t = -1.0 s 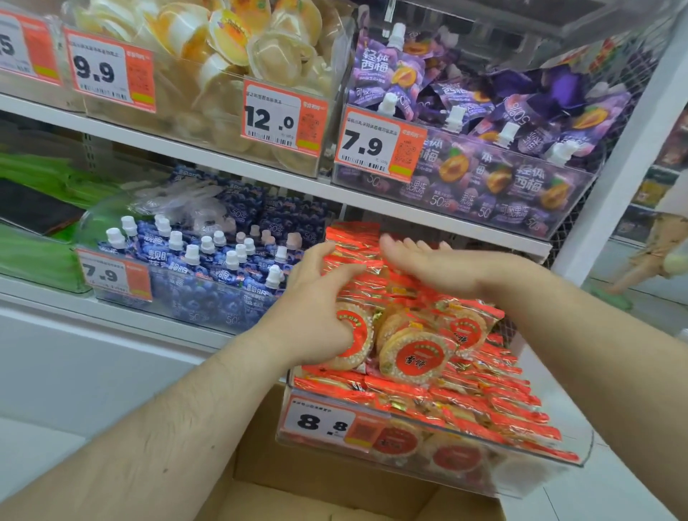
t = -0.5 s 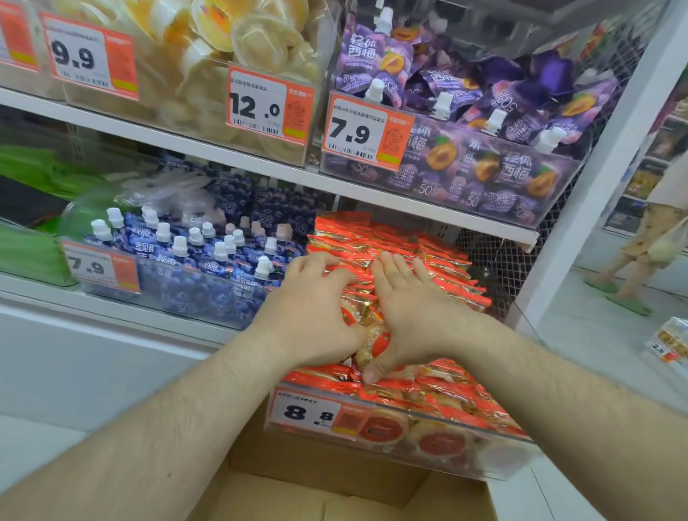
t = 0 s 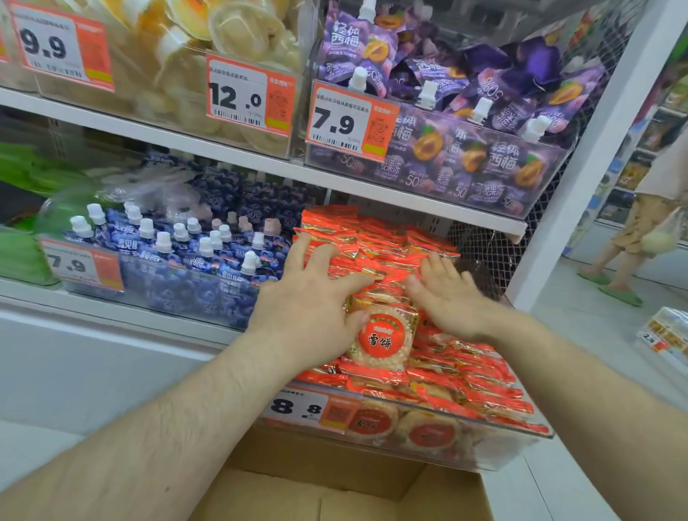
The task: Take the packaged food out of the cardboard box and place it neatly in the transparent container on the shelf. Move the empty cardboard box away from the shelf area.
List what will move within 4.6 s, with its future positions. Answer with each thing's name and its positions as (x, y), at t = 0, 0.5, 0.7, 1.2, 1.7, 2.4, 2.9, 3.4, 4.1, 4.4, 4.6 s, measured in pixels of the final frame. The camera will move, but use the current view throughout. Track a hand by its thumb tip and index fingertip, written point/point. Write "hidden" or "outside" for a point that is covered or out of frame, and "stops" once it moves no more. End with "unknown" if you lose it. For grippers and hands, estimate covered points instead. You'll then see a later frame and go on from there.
clear plastic bin of red rice cracker packets: (400, 365) (400, 365) (400, 365) (400, 365) (392, 361) (387, 348) (389, 295) (387, 292) (389, 310) stops
left hand: (372, 307)/(373, 266) (366, 301)/(368, 269) (365, 300)/(365, 268) (364, 298)/(364, 268) (363, 296)/(363, 266) (352, 288)/(350, 225) (302, 288)/(298, 228) (308, 331)/(317, 274) outside outside outside
right hand: (408, 274)/(423, 254) (397, 215)/(404, 237) (429, 225)/(435, 222) (408, 331)/(440, 304) (386, 436)/(424, 346) (409, 419)/(432, 403) (398, 328)/(418, 321) (396, 334)/(409, 326) outside/(317, 512) outside outside

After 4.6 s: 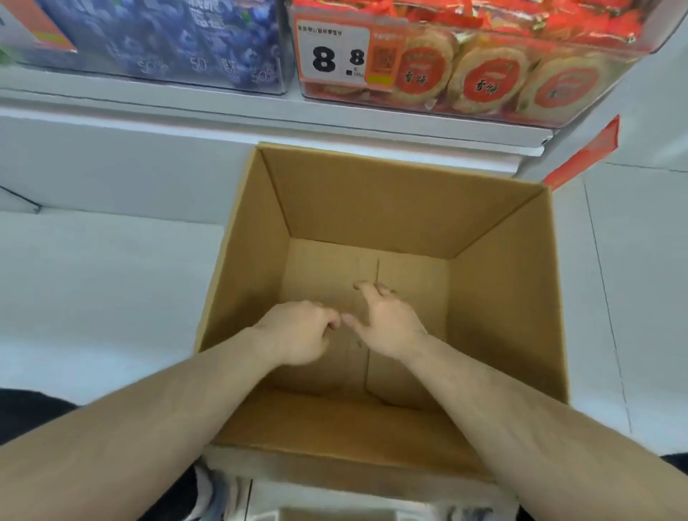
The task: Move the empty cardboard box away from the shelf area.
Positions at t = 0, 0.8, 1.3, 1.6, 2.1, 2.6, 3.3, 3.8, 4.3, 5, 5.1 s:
open brown cardboard box: (374, 312) (552, 370) hidden hidden hidden hidden hidden hidden hidden outside outside
left hand: (327, 330)/(340, 324) outside unknown
right hand: (345, 315)/(357, 288) outside unknown

